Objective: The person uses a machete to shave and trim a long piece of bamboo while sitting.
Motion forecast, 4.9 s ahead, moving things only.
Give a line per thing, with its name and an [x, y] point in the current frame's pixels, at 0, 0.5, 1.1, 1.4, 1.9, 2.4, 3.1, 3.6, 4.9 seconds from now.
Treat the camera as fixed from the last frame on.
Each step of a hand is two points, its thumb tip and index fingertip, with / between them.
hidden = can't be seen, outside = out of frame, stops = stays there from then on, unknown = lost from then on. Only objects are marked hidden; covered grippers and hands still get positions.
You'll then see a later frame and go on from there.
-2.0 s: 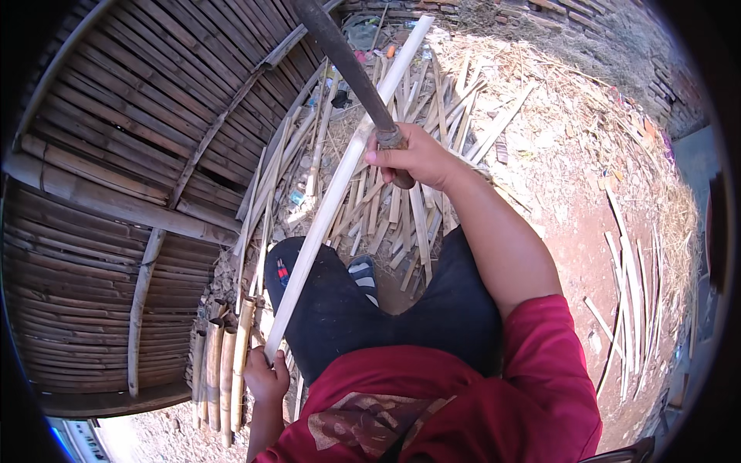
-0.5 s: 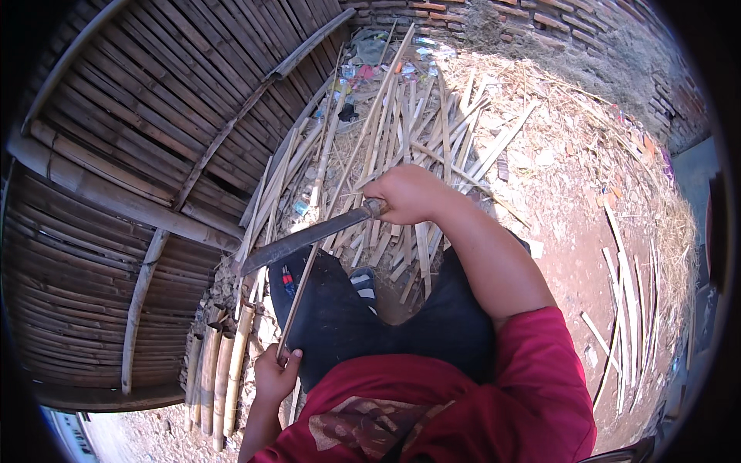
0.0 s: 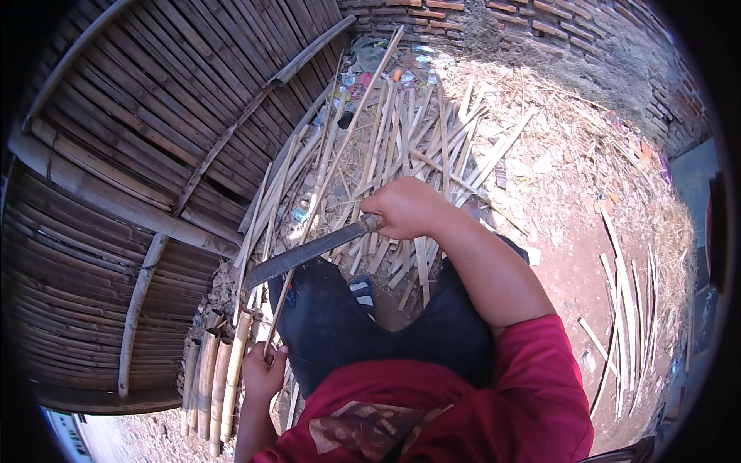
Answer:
machete: [315, 248] [322, 261] [311, 222] [295, 277] [294, 264] [302, 248] [277, 161] [325, 135] [257, 171]
long thin bamboo strip: [328, 183] [336, 192] [339, 175] [342, 173] [331, 182] [332, 169] [311, 155] [320, 161] [293, 150]
left hand: [283, 349]/[273, 360] [285, 352]/[273, 360] [279, 346]/[270, 356] [267, 347]/[269, 354] [267, 350]/[270, 356] [268, 349]/[271, 354] [257, 331]/[256, 339] [263, 329]/[263, 340] [253, 322]/[254, 326]
right hand: [379, 229]/[380, 214] [384, 234]/[382, 216] [376, 229]/[389, 211] [365, 274]/[371, 254] [363, 272]/[372, 249] [376, 263]/[387, 238] [353, 155]/[355, 142] [387, 155]/[390, 145] [329, 165]/[336, 144]

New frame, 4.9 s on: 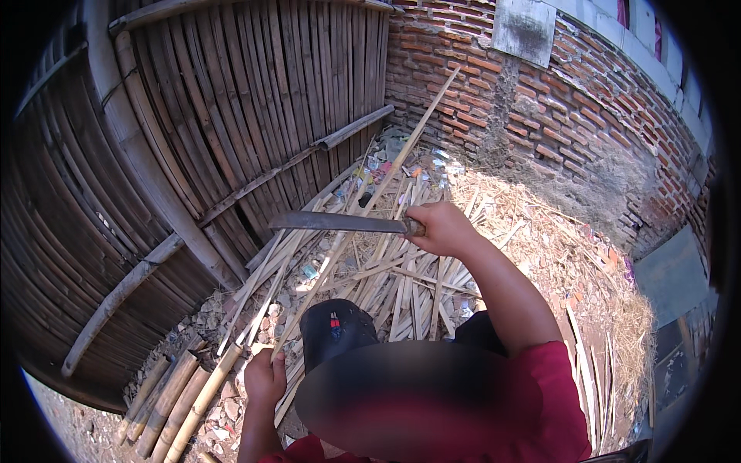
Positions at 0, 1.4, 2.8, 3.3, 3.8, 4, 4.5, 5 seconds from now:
machete: [345, 222] [343, 300] [348, 320] [352, 311] [343, 298] [368, 237] [361, 259] [349, 291]
long thin bamboo strip: [361, 215] [351, 266] [356, 273] [353, 268] [343, 271] [344, 269] [343, 266] [359, 271]
left hand: [281, 353]/[275, 358] [301, 403]/[296, 416] [295, 412]/[289, 418] [297, 408]/[291, 415] [297, 406]/[291, 414] [297, 407]/[290, 413] [294, 405]/[289, 411] [301, 410]/[296, 419]
right hand: [408, 236]/[415, 223] [396, 281]/[396, 272] [395, 298]/[394, 288] [400, 297]/[399, 284] [395, 290]/[396, 280] [409, 262]/[410, 253] [407, 273]/[404, 263] [405, 289]/[402, 279]

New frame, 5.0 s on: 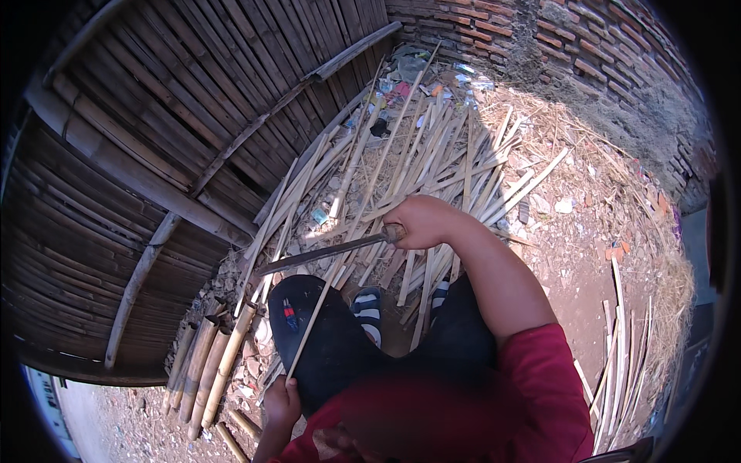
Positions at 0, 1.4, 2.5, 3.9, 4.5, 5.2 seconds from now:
machete: [330, 251] [327, 239] [329, 285] [351, 170] [323, 245] [329, 253]
long thin bamboo strip: [357, 218] [341, 222] [350, 222] [334, 209] [336, 213] [343, 220]
left hand: [292, 379]/[291, 386] [290, 377]/[289, 385] [287, 375]/[283, 378] [278, 369]/[280, 381] [273, 368]/[276, 384] [271, 374]/[275, 392]
right hand: [401, 245]/[398, 231] [394, 244]/[392, 230] [391, 254]/[389, 238] [403, 202]/[406, 194] [389, 241]/[390, 226] [394, 250]/[389, 232]

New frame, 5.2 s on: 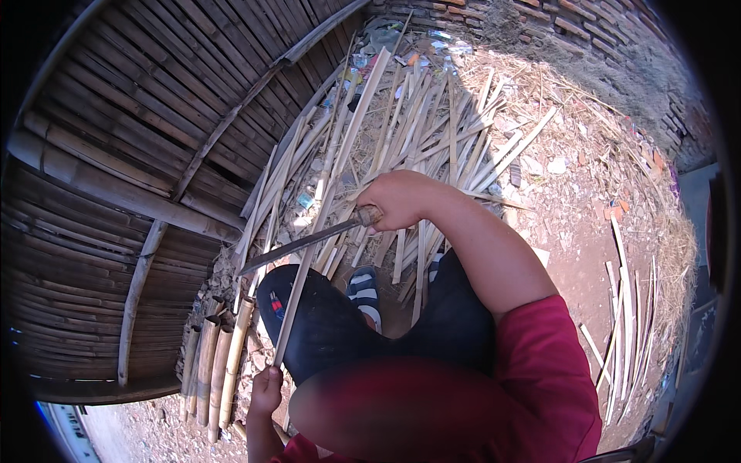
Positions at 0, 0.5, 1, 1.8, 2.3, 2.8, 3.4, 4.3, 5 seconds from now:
machete: [310, 240] [311, 266] [307, 281] [341, 122] [337, 119] [337, 130] [330, 138] [478, 70] [392, 145]
left hand: [272, 368]/[280, 386] [273, 368]/[281, 386] [275, 368]/[282, 384] [276, 363]/[282, 378] [277, 361]/[282, 375] [277, 362]/[282, 376] [270, 360]/[275, 374] [344, 166]/[326, 157] [443, 271]/[436, 256]
right hand: [377, 228]/[370, 210] [372, 248]/[362, 228] [365, 249]/[358, 234] [389, 166]/[393, 153] [385, 164]/[390, 148] [383, 178]/[387, 160] [385, 163]/[391, 149] [464, 108]/[471, 110] [431, 174]/[433, 156]

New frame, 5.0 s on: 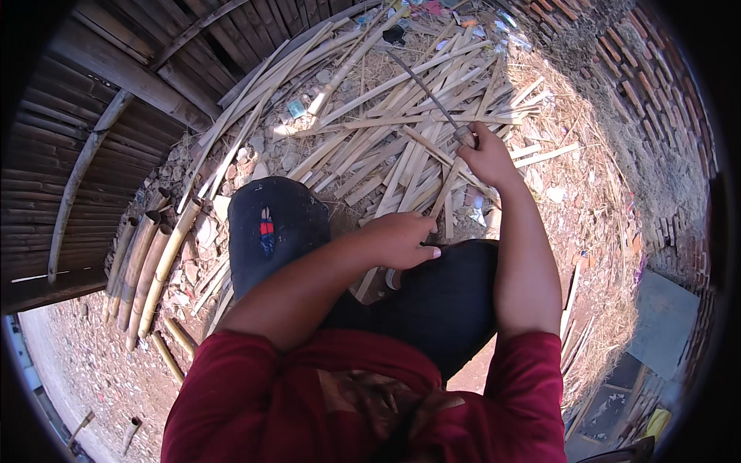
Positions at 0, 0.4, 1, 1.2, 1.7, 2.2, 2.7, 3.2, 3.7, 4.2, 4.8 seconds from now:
machete: [432, 97] [333, 97] [397, 177] [389, 141] [375, 132] [438, 142] [464, 146] [484, 160] [480, 126] [544, 88] [489, 83]
wide bamboo slat with node: [351, 63] [351, 63] [351, 63] [351, 63] [351, 63] [351, 63] [350, 64] [353, 63] [312, 20] [293, 20] [235, 46]
left hand: [433, 254]/[429, 232] [415, 260]/[416, 249] [413, 276]/[418, 265] [409, 275]/[413, 264] [404, 267]/[402, 260] [376, 183]/[380, 163] [302, 123]/[291, 124] [316, 118]/[302, 118] [245, 28]/[239, 25] outside [105, 32]/[110, 19]
right hand: [459, 148]/[467, 130] [368, 108]/[374, 99] [417, 169]/[431, 166] [411, 150]/[427, 147] [390, 146]/[404, 144] [471, 161]/[478, 161] [487, 176]/[482, 184] [505, 196]/[501, 200] [501, 175]/[495, 174] [544, 168]/[537, 153] [494, 163]/[490, 152]

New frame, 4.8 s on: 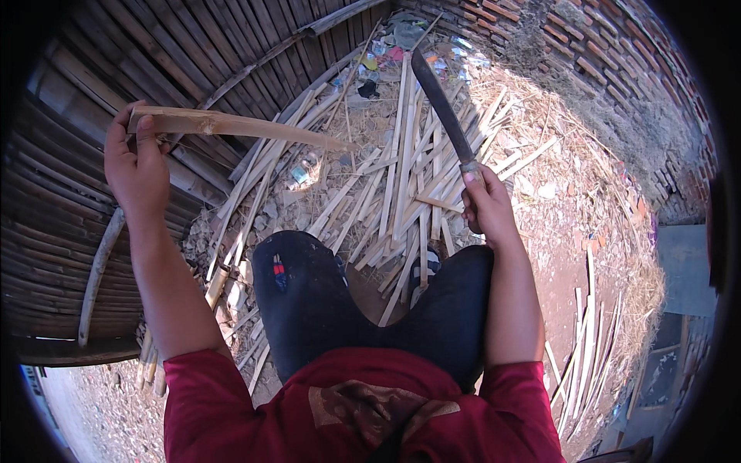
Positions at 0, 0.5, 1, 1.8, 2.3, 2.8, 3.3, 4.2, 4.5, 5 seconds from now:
machete: [446, 113] [418, 131] [438, 141] [406, 155] [385, 166] [380, 144] [336, 167] [367, 174] [337, 231] [336, 237]
wide bamboo slat with node: [243, 126] [282, 140] [285, 193] [304, 208] [311, 205] [246, 178] [292, 179] [334, 225] [329, 237] [334, 240]
left hand: [145, 115]/[144, 105] [141, 207]/[140, 203] [207, 249]/[206, 249] [253, 292]/[243, 281] [264, 280]/[254, 278] [228, 293]/[227, 292] [250, 329]/[249, 326] [280, 344]/[273, 342] [278, 350]/[271, 346] [278, 351]/[272, 346]
right hand: [466, 176]/[463, 169] [451, 191]/[455, 180] [464, 194]/[468, 182] [439, 198]/[447, 188] [422, 205]/[432, 190] [420, 199]/[428, 188] [400, 211]/[406, 187] [422, 209]/[418, 191] [408, 229]/[402, 212] [412, 231]/[404, 215]

